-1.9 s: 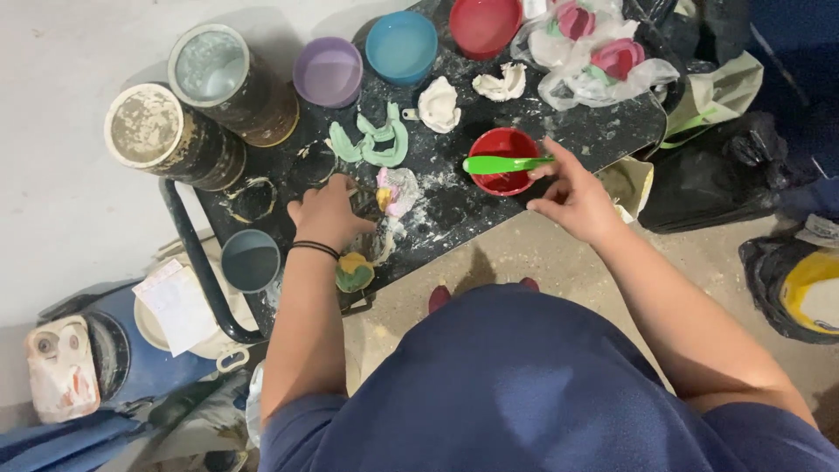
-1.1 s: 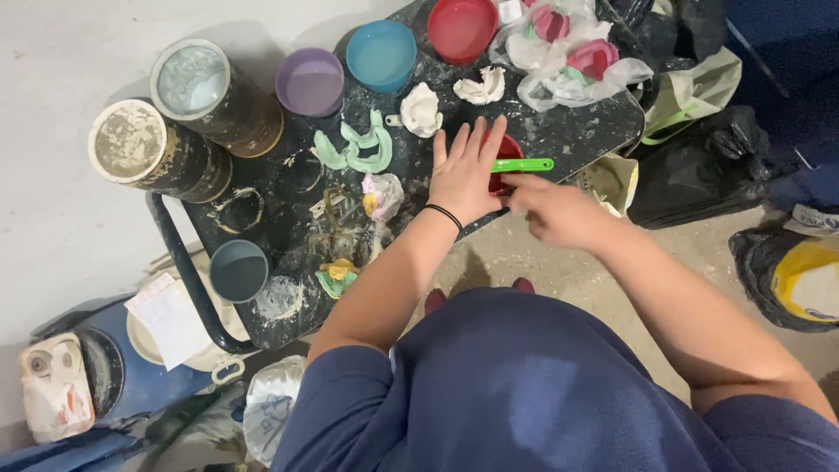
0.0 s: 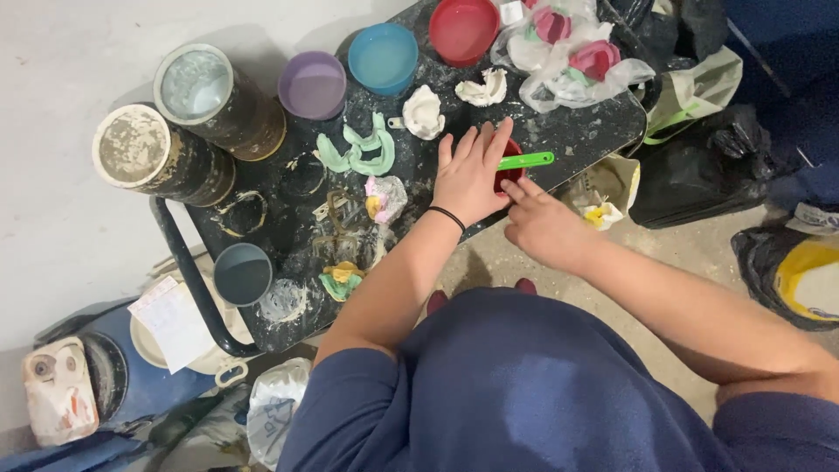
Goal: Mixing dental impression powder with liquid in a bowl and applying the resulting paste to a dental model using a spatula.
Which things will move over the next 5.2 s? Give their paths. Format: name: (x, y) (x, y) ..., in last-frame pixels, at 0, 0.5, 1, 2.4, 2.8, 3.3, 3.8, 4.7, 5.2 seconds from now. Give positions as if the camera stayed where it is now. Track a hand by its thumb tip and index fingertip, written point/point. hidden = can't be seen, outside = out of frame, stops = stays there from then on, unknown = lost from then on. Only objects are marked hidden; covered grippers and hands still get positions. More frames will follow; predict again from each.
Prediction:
red mixing bowl: (493, 167) (491, 162) (491, 162) (500, 163) (496, 160) (486, 158) (506, 158) (566, 156) (585, 150)
green plastic spatula: (515, 161) (513, 160) (518, 159) (529, 177) (564, 167) (541, 139) (543, 137) (597, 110) (601, 110)
left hand: (505, 192)/(505, 119) (513, 206)/(497, 114) (485, 206)/(438, 121) (516, 184)/(507, 111) (524, 193)/(498, 110) (476, 188)/(451, 152) (464, 135)/(486, 118) (573, 122)/(578, 112) (590, 112)/(593, 95)
right hand: (519, 222)/(519, 228) (534, 182)/(525, 173) (537, 183)/(535, 181) (541, 176)/(548, 192) (580, 176)/(590, 195) (536, 149)/(529, 150) (553, 161)/(553, 144) (625, 109)/(614, 103) (637, 107)/(622, 99)

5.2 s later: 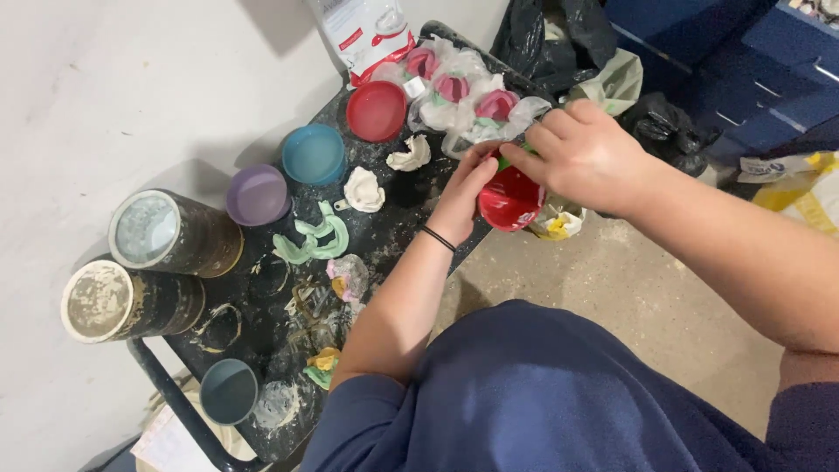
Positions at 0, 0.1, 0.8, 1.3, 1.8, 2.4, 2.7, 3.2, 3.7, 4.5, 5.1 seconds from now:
red mixing bowl: (509, 191) (503, 183) (492, 181) (488, 166) (483, 164) (498, 170) (478, 180) (504, 175) (509, 181) (504, 184) (504, 193)
green plastic spatula: (506, 159) (516, 144) (497, 180) (491, 199) (487, 200) (531, 139) (489, 213) (521, 176) (562, 168) (660, 142) (637, 120)
left hand: (498, 163)/(498, 146) (500, 166)/(500, 142) (469, 161)/(479, 133) (480, 148)/(474, 124) (478, 143)/(471, 122) (511, 163)/(494, 125) (466, 174)/(464, 142) (467, 150)/(484, 147) (521, 166)/(506, 136) (499, 163)/(494, 144) (495, 165)/(494, 156)
right hand: (533, 150)/(518, 148) (542, 141)/(526, 137) (527, 205)/(518, 193) (529, 215)/(515, 202) (524, 208)/(511, 197) (560, 146)/(550, 132) (501, 237)/(498, 219) (559, 186)/(538, 170) (603, 186)/(583, 164) (668, 168)/(658, 153) (657, 137)/(654, 128)

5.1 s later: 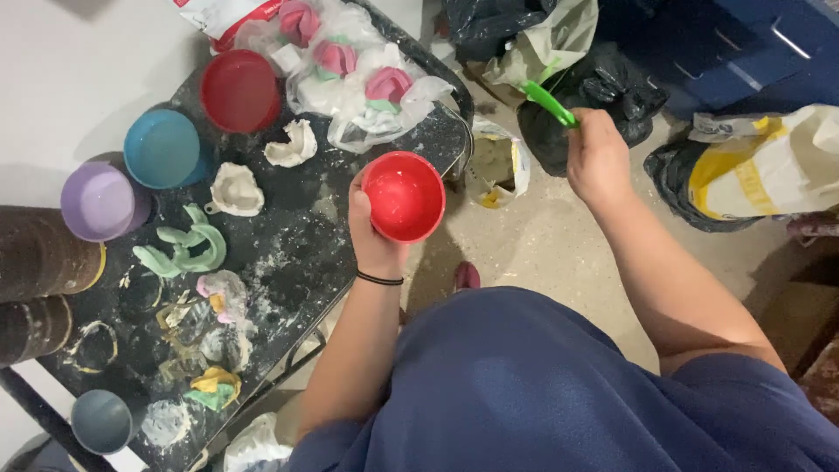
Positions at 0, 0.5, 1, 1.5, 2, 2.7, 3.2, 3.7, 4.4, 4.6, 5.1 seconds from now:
red mixing bowl: (401, 197) (422, 217) (435, 205) (438, 202) (433, 223) (320, 251) (297, 256) stops
green plastic spatula: (554, 108) (554, 155) (529, 139) (524, 126) (512, 128) (351, 233) (296, 226) (317, 218) (269, 259) stops
yellow and green dental model on metal articulator: (212, 382) (212, 382) (212, 382) (212, 382) (212, 382) (212, 382) (212, 382) (215, 379) (219, 375) (204, 389) (124, 418)
left hand: (361, 187)/(371, 165) (381, 205)/(393, 186) (401, 204)/(413, 188) (407, 199)/(418, 180) (400, 222)/(412, 200) (297, 275)/(295, 250) (299, 287)/(278, 265) (202, 365)/(204, 356) (191, 362)/(181, 360) (175, 376)/(169, 376) (21, 460)/(7, 457)
right hand: (575, 129)/(572, 119) (563, 174)/(562, 164) (538, 166)/(537, 157) (544, 152)/(540, 141) (531, 156)/(528, 145) (384, 228)/(379, 232) (374, 191)/(349, 173) (399, 177)/(405, 172) (391, 211)/(423, 212) (389, 216)/(410, 227) (205, 436)/(177, 358)

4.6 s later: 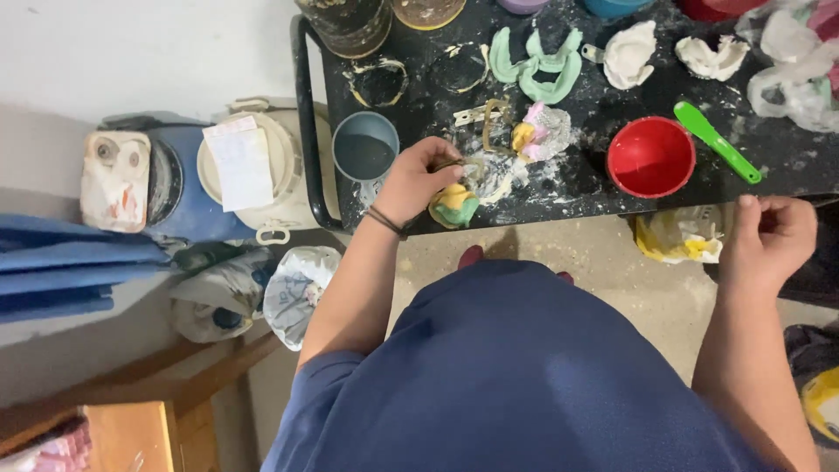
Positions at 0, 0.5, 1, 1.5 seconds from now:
yellow and green dental model on metal articulator: (459, 198) (542, 167) (578, 183) (580, 183)
left hand: (460, 167)/(456, 162) (534, 128)/(518, 115) (573, 161)/(556, 137) (574, 163)/(559, 141)
right hand: (748, 193)/(749, 218) (574, 242)/(597, 157) (596, 253)/(624, 175) (597, 245)/(623, 173)

